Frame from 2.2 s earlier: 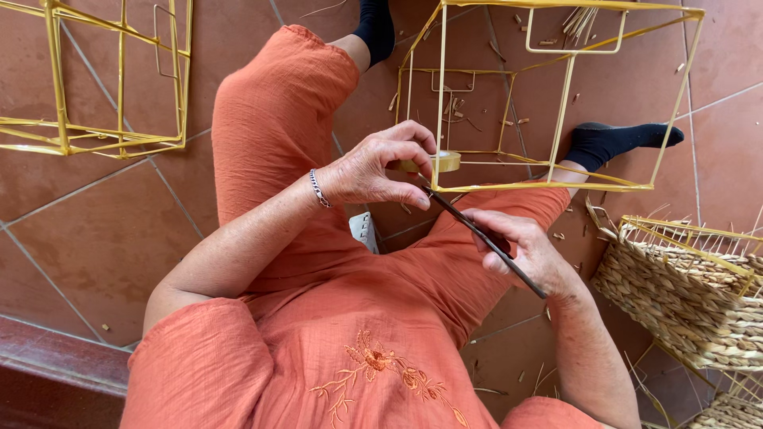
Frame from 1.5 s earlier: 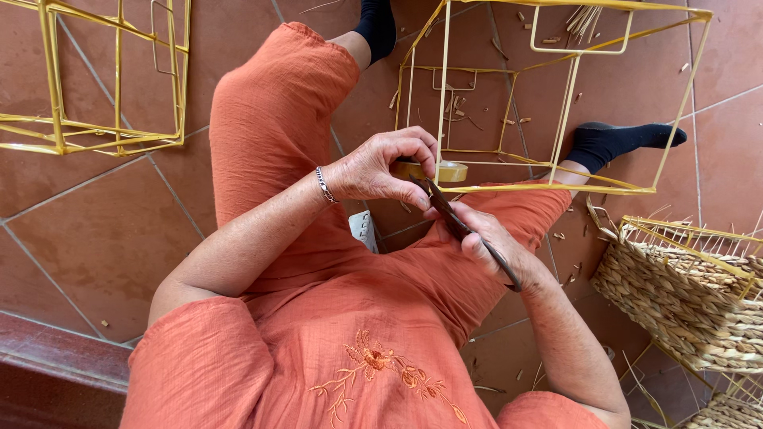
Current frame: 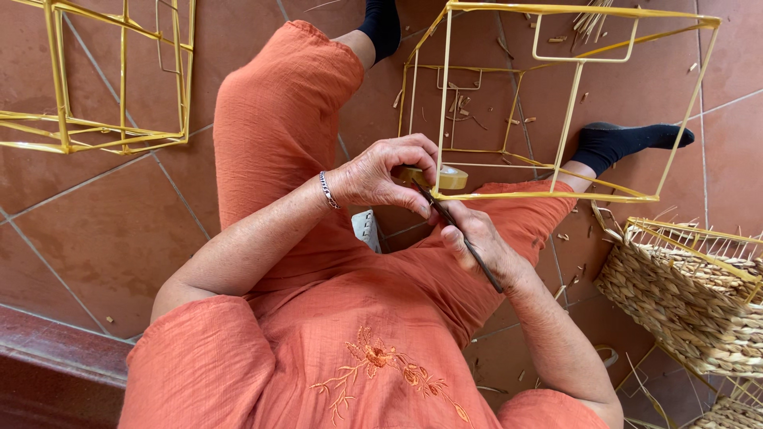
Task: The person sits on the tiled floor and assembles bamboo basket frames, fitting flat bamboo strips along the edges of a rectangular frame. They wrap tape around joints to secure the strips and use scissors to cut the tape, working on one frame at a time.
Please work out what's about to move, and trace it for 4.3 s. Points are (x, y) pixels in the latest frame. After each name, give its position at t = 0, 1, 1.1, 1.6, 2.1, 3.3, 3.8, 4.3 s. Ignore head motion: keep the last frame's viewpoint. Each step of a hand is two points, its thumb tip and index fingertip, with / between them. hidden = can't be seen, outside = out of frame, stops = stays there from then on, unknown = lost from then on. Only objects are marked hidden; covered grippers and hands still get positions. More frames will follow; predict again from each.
yellow rectangular basket frame: (542, 105) (560, 112) (564, 118) (555, 128) (558, 131) (551, 175) (498, 123) (553, 163)
roll of yellow tape: (436, 176) (418, 174) (422, 176) (424, 183) (431, 186) (400, 224) (381, 222) (422, 224)
black metal scissors: (459, 232) (507, 257) (503, 264) (463, 258) (496, 265) (534, 275) (708, 345) (718, 352)
left hand: (423, 217)/(427, 184) (416, 194)/(420, 177) (421, 192)/(426, 180) (420, 217)/(420, 205) (432, 203)/(441, 191) (425, 228)/(422, 220) (374, 212)/(380, 206) (421, 223)/(434, 216)
right hand: (444, 229)/(433, 209) (477, 261)/(494, 234) (476, 269)/(486, 240) (453, 258)/(440, 238) (493, 283)/(468, 245) (503, 266)/(532, 251) (699, 349)/(725, 351) (704, 288)/(709, 279)

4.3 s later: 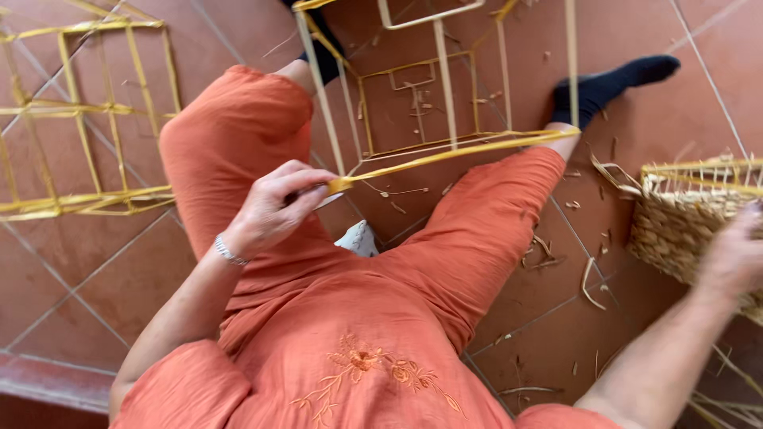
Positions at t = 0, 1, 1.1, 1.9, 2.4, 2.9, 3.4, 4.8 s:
yellow rectangular basket frame: (435, 83) (361, 38) (377, 34) (460, 60) (459, 66) (461, 76) stops
roll of yellow tape: (322, 193) (340, 173) (349, 157) (450, 133) (437, 145) (444, 164) (428, 171) (449, 191)
left hand: (321, 192)/(332, 181) (327, 210)/(320, 183) (333, 196)/(330, 166) (456, 112)/(451, 126) (433, 135)/(437, 145) (431, 152)/(437, 158) (407, 169)/(415, 168) (435, 204)/(441, 187)
right hand: (731, 204)/(733, 190) (378, 130)/(390, 139) (434, 112)/(441, 122) (588, 140)/(593, 140) (624, 153)/(599, 136) (516, 169)/(489, 156) (468, 181)/(474, 158) (548, 181)/(559, 193)

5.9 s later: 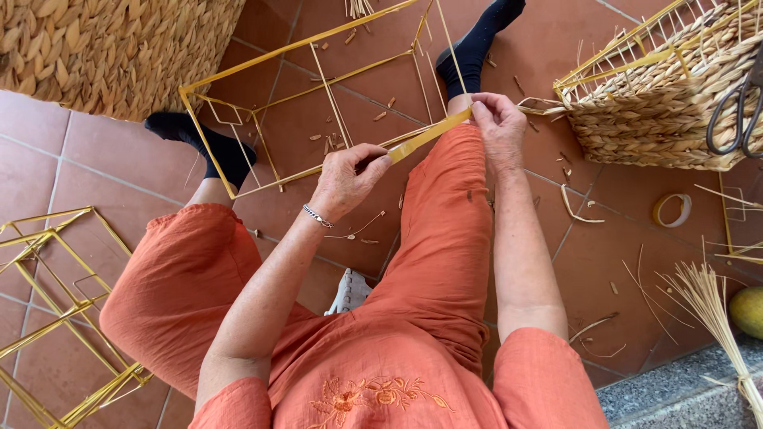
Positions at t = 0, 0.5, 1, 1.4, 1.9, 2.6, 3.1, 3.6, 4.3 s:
yellow rectangular basket frame: (328, 98) (343, 101) (348, 103) (348, 99) (341, 102) (335, 121) (332, 128) (325, 131) (331, 129)
roll of yellow tape: (384, 158) (397, 149) (410, 146) (358, 161) (301, 181) (281, 211) (270, 243) (242, 240) (209, 239)
left hand: (387, 161)/(386, 153) (399, 151)/(399, 144) (413, 140)/(403, 145) (363, 148)/(354, 164) (294, 168)/(300, 180) (289, 201)/(282, 212) (278, 235)/(267, 245) (252, 219)/(237, 228) (258, 205)/(231, 208)
right hand: (475, 100)/(473, 93) (473, 87)/(475, 87) (478, 86)/(473, 88) (470, 84)/(468, 86) (462, 90)/(462, 92) (458, 104)/(458, 100) (456, 118)/(455, 123) stops

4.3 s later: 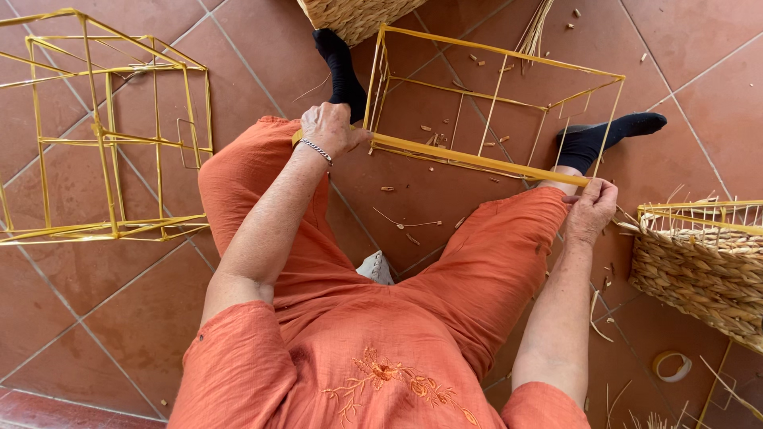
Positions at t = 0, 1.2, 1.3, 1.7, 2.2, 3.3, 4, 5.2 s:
yellow rectangular basket frame: (489, 110) (488, 128) (488, 127) (485, 131) (483, 134) (477, 140) stops
roll of yellow tape: (312, 138) (342, 213) (343, 213) (343, 211) (340, 214) (339, 218) (340, 221) hidden
left hand: (375, 136)/(347, 124) (398, 217)/(393, 217) (400, 218)/(394, 216) (401, 219)/(393, 219) (401, 219)/(395, 217) (400, 222)/(393, 219) (403, 223)/(394, 221) (396, 224)/(388, 222)
right hand: (601, 164)/(592, 169) (614, 130)/(607, 136) (613, 132)/(602, 134) (572, 142)/(580, 131) (514, 161)/(537, 156) (460, 184)/(469, 172) (454, 189)/(452, 180) (521, 177)/(513, 166)

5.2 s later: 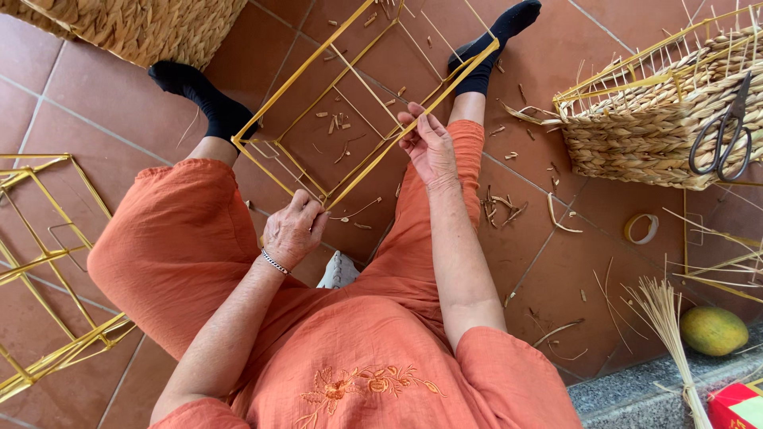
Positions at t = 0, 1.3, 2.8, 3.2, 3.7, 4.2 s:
yellow rectangular basket frame: (364, 98) (374, 79) (372, 94) (381, 97) (384, 90) (377, 89)
roll of yellow tape: hidden hidden hidden (278, 235) (327, 224) (313, 230)
left hand: (326, 213)/(318, 214) (332, 209)/(326, 209) (331, 213)/(323, 212) (334, 206)/(327, 210) (324, 208)/(311, 190) (323, 204)/(315, 206)
right hand: (422, 110)/(411, 102) (500, 43)/(485, 35) (421, 102)/(418, 114) (587, 114)/(582, 120) unknown

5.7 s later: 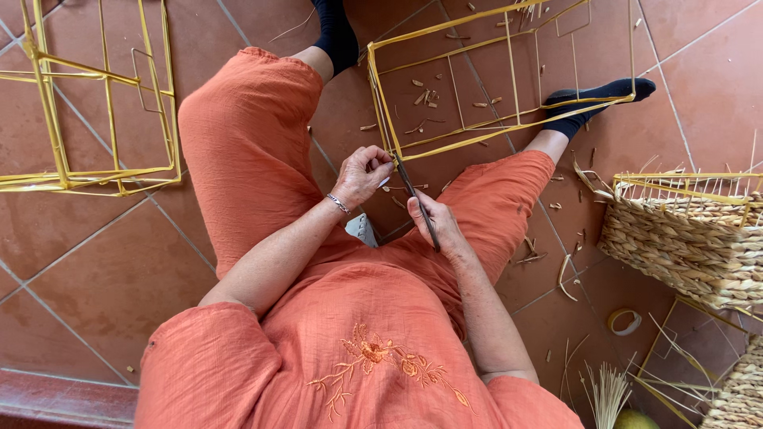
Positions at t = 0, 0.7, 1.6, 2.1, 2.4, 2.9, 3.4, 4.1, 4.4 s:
yellow rectangular basket frame: (501, 77) (501, 77) (501, 77) (501, 77) (501, 77) (501, 77) (544, 15) (523, 101) (506, 112)
roll of yellow tape: (380, 176) (373, 176) (354, 183) (352, 202) (378, 191) (379, 181) (373, 188) (373, 200) (401, 192)
black metal scissors: (417, 203) (421, 206) (486, 235) outside outside outside stops
left hand: (391, 168)/(387, 164) (380, 164)/(374, 162) (364, 166)/(362, 163) (363, 180)/(361, 178) (387, 178)/(386, 177) (385, 175)/(382, 173) (381, 171)/(382, 171) (369, 184)/(374, 181) (402, 185)/(407, 179)
right hand: (410, 200)/(407, 192) (420, 199)/(404, 195) (480, 235)/(480, 214) (755, 274)/outside (745, 245)/(758, 236) (417, 150)/(428, 128) (552, 68)/(539, 73) (504, 211)/(493, 202) (485, 219)/(487, 216)

